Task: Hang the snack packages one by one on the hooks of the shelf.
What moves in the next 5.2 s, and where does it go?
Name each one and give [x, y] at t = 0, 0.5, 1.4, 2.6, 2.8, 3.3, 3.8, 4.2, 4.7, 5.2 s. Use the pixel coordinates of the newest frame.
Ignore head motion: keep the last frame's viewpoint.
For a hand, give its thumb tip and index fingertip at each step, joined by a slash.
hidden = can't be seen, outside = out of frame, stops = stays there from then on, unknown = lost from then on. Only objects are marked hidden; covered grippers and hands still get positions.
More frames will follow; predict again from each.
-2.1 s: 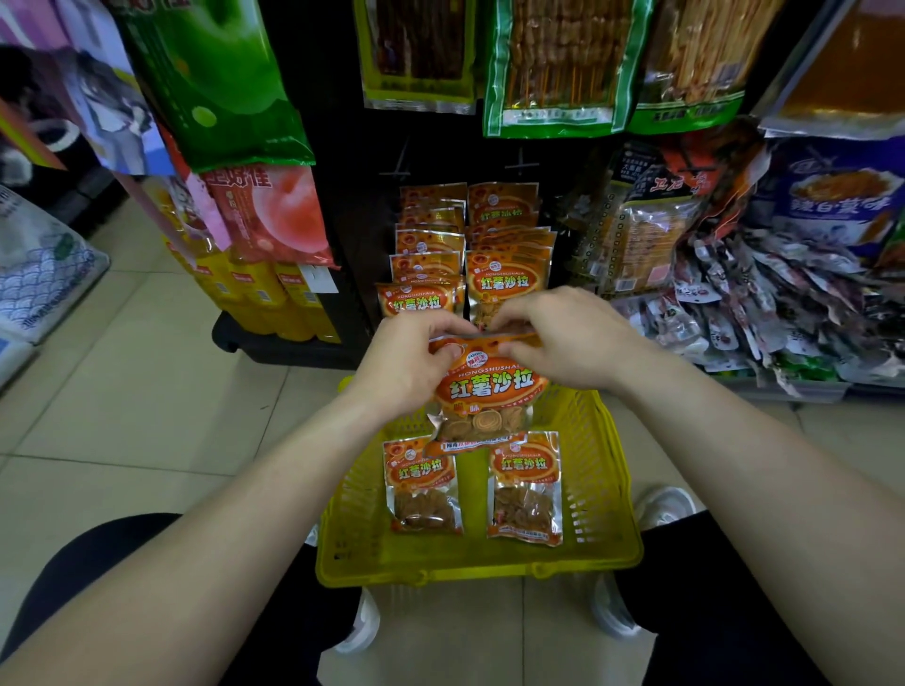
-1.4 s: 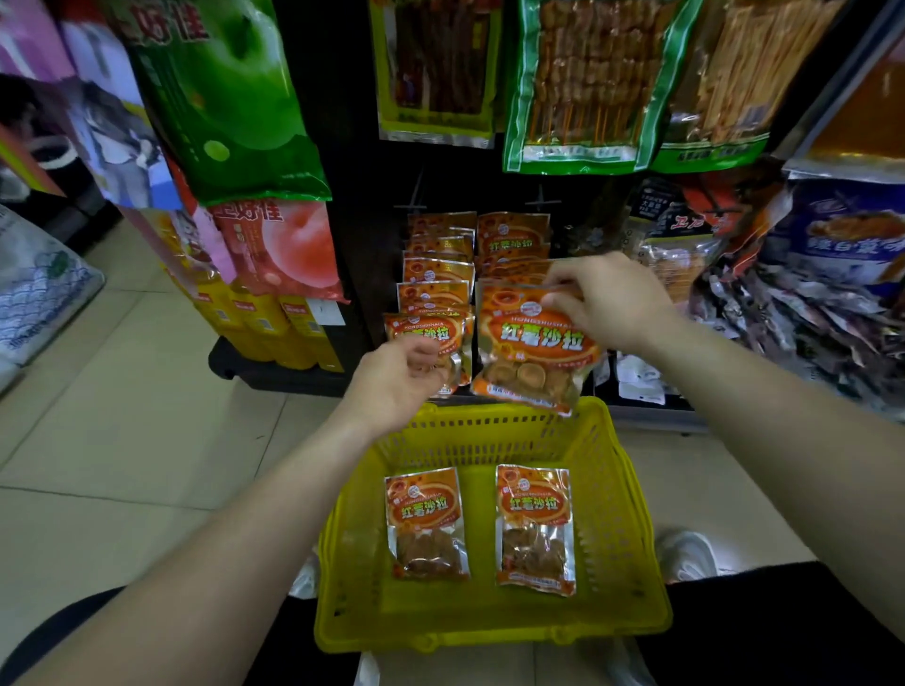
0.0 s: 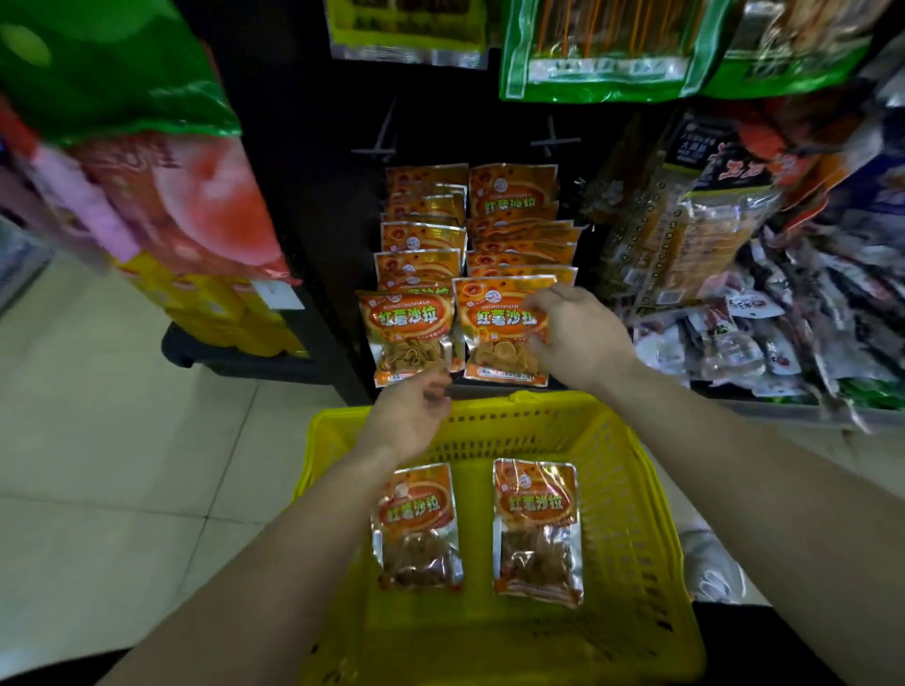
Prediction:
orange sweet potato snack packet: [503, 330] [507, 308] stops
orange sweet potato snack packet: [417, 526] [419, 524] [434, 567] [394, 546] [402, 532] [425, 484] [499, 468] [511, 462] [500, 461] [547, 371]
orange sweet potato snack packet: [537, 530] [536, 528] [537, 555] [527, 550] [515, 532] [534, 503] [505, 484] [517, 474] [504, 473] [549, 381]
left hand: [447, 402]/[451, 383] [417, 521]/[408, 488] [422, 520]/[414, 502] [432, 483]/[442, 494] [461, 483]/[474, 481] [496, 472]/[487, 435] [458, 409]/[484, 409] [456, 398]/[497, 376] [463, 400]/[502, 380] [427, 384]/[420, 331]
right hand: [527, 330]/[525, 304] [530, 516]/[535, 479] [527, 498]/[525, 484] [541, 539]/[574, 519] [522, 526]/[553, 514] [509, 455]/[545, 438] [541, 422]/[527, 384] [552, 395]/[553, 388] [522, 429]/[526, 396] [560, 301]/[560, 280]

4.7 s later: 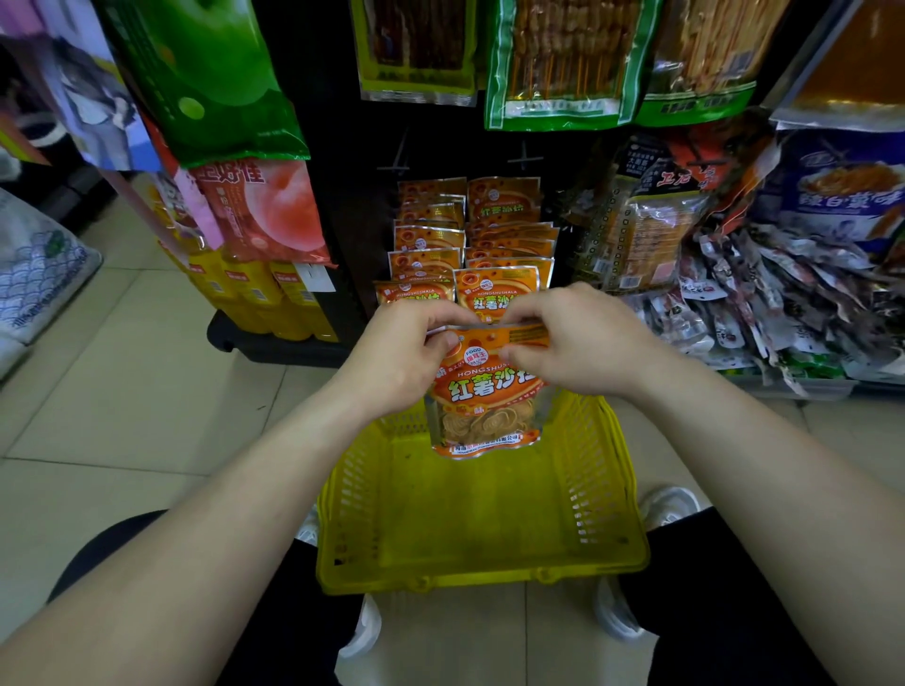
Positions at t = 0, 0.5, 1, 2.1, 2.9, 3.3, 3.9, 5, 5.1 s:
orange sweet potato snack packet: [484, 383] [520, 322] [504, 294] [499, 319] [510, 318] [506, 325] [508, 320] [520, 331] [518, 332]
orange sweet potato snack packet: [486, 392] [517, 328] [502, 292] [499, 316] [511, 316] [506, 325] [507, 321] [463, 315] [459, 315]
left hand: [456, 332]/[482, 318] [432, 323]/[427, 289] [452, 331]/[457, 326] [492, 344]/[503, 336] [511, 345]/[516, 339] [473, 336]/[475, 337] [493, 313]/[479, 305] [439, 299]/[435, 295] [434, 299]/[429, 293]
right hand: [494, 346]/[498, 329] [521, 267]/[521, 254] [505, 252]/[503, 240] [502, 290]/[498, 279] [514, 289]/[512, 277] [505, 308]/[500, 300] [519, 315]/[507, 286] [524, 307]/[515, 296] [532, 299]/[520, 298]

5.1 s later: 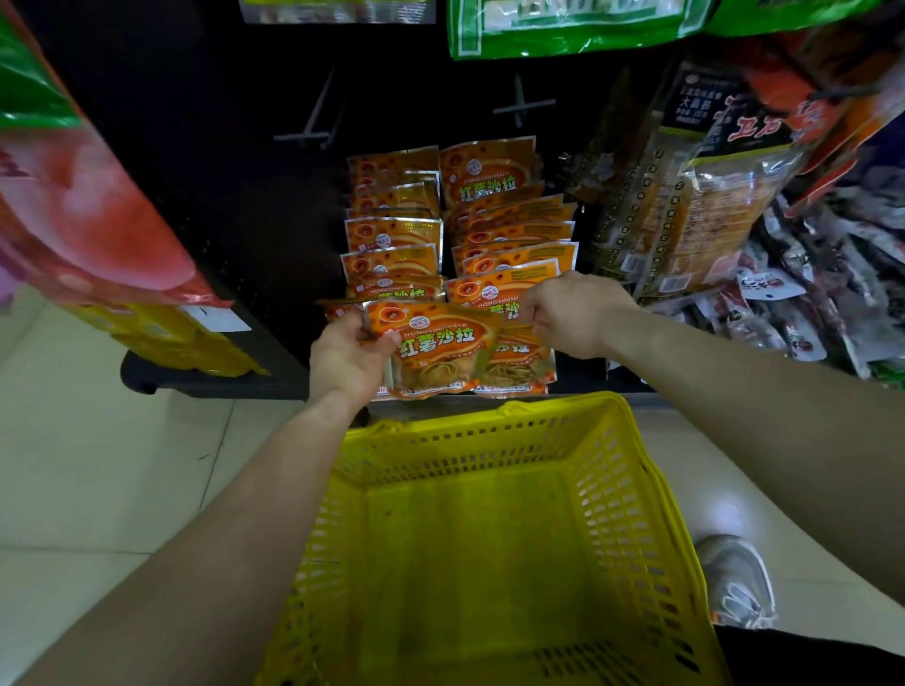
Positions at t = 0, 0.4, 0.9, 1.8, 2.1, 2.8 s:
orange sweet potato snack packet: [519, 354] [504, 346] [487, 373] stops
orange sweet potato snack packet: [436, 347] [402, 334] [377, 343] [384, 339] [387, 332] [388, 328]
left hand: [398, 327]/[392, 319] [363, 312]/[357, 307] [334, 322]/[325, 314] [391, 392]/[402, 377] [394, 389]/[400, 370] [408, 380]/[397, 348]
right hand: [539, 319]/[521, 317] [538, 328]/[523, 311] [421, 328]/[415, 254] [400, 313]/[391, 296] [407, 309]/[402, 294] [425, 315]/[411, 265]

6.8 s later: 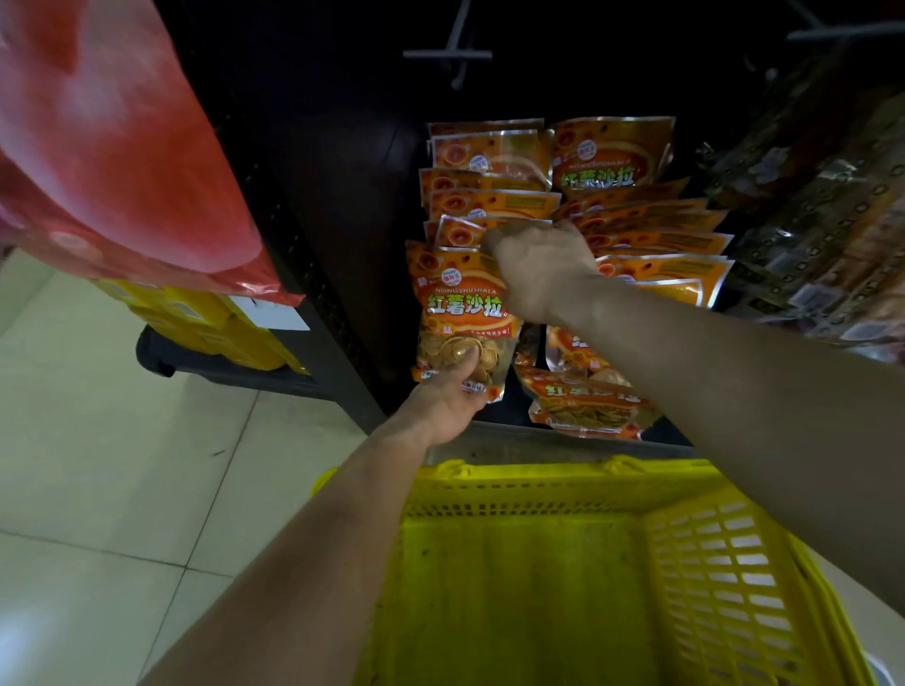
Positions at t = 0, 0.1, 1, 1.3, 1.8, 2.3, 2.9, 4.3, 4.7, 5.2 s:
orange sweet potato snack packet: [583, 403] [583, 403] [465, 367] [455, 361] [454, 366] [457, 351] [445, 348] [459, 367] stops
orange sweet potato snack packet: [464, 318] [465, 318] [444, 280] [444, 280] [451, 282] [450, 270] [487, 285] stops
left hand: [487, 389]/[472, 343] [487, 389]/[473, 342] [443, 422]/[448, 390] [468, 412]/[452, 353] [470, 408]/[459, 368] [494, 406]/[472, 362] [539, 345]/[538, 292] [515, 224]/[510, 224] [494, 219]/[499, 222] [498, 235]/[495, 218]

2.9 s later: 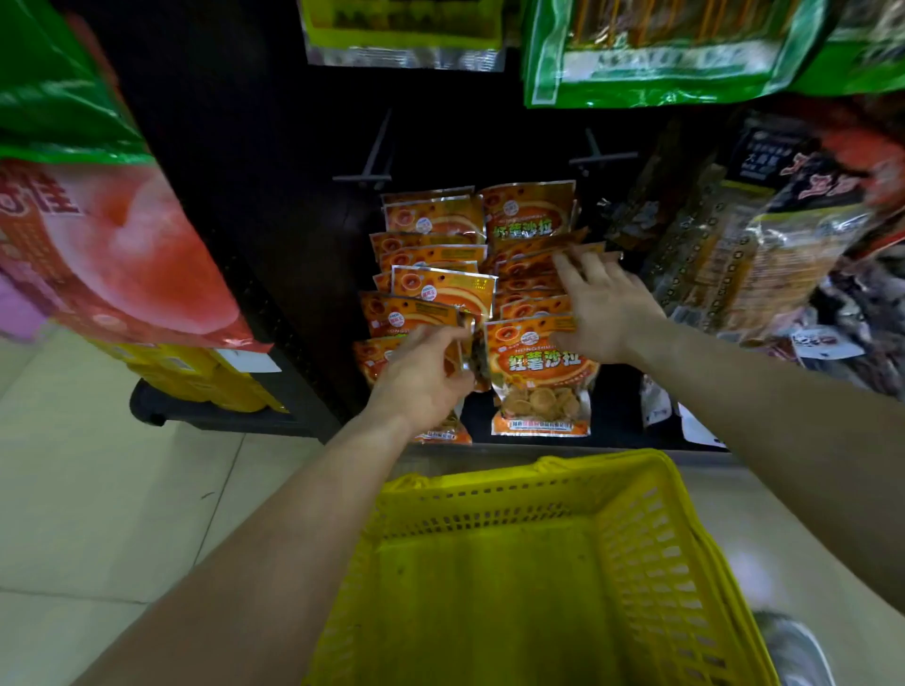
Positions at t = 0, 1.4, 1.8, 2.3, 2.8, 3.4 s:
orange sweet potato snack packet: [403, 379] [420, 395] stops
left hand: [472, 370]/[469, 327] [453, 272]/[450, 273] [436, 270]/[441, 271] [439, 282]/[438, 269] [427, 278]/[424, 264] [430, 287]/[427, 280]
right hand: [544, 339]/[558, 250] [519, 334]/[516, 248] [517, 335]/[520, 242] [484, 310]/[489, 271] [480, 290]/[481, 289] [468, 298]/[461, 288]

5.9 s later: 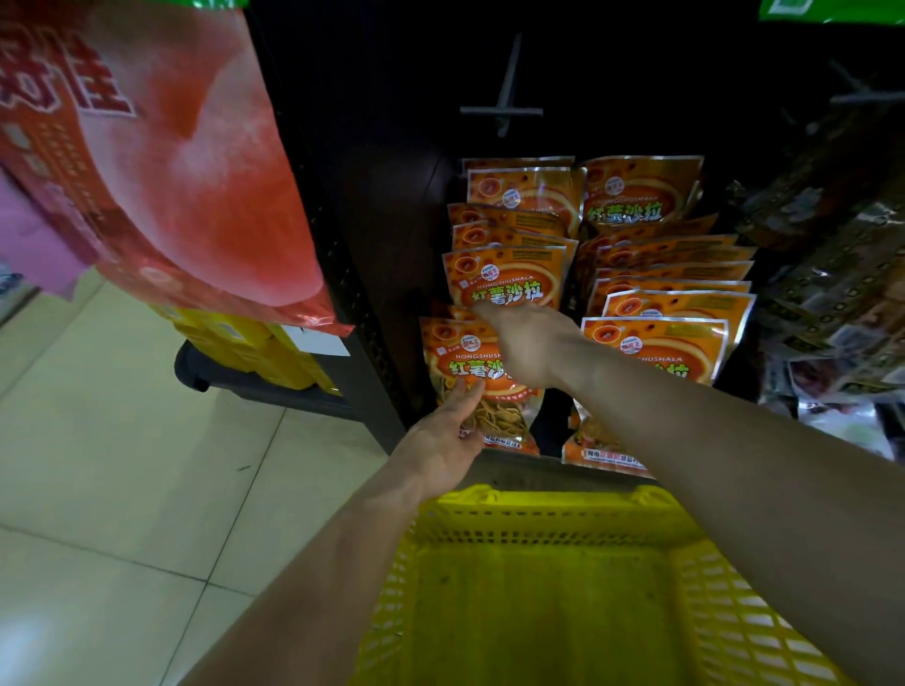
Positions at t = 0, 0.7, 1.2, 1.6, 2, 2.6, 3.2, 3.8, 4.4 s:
left hand: [483, 431]/[482, 375] [505, 397]/[486, 338] [492, 416]/[484, 367] [500, 391]/[507, 372] [523, 433]/[521, 393] [522, 275]/[512, 227] [565, 209]/[539, 150] [562, 199]/[541, 148] [621, 349]/[621, 236]
right hand: [503, 340]/[482, 306] [528, 350]/[500, 268] [540, 341]/[516, 264] [546, 328]/[546, 262] [556, 345]/[547, 293] [569, 279]/[579, 224] [607, 199]/[628, 142] [612, 213]/[628, 167] [678, 372]/[749, 308]

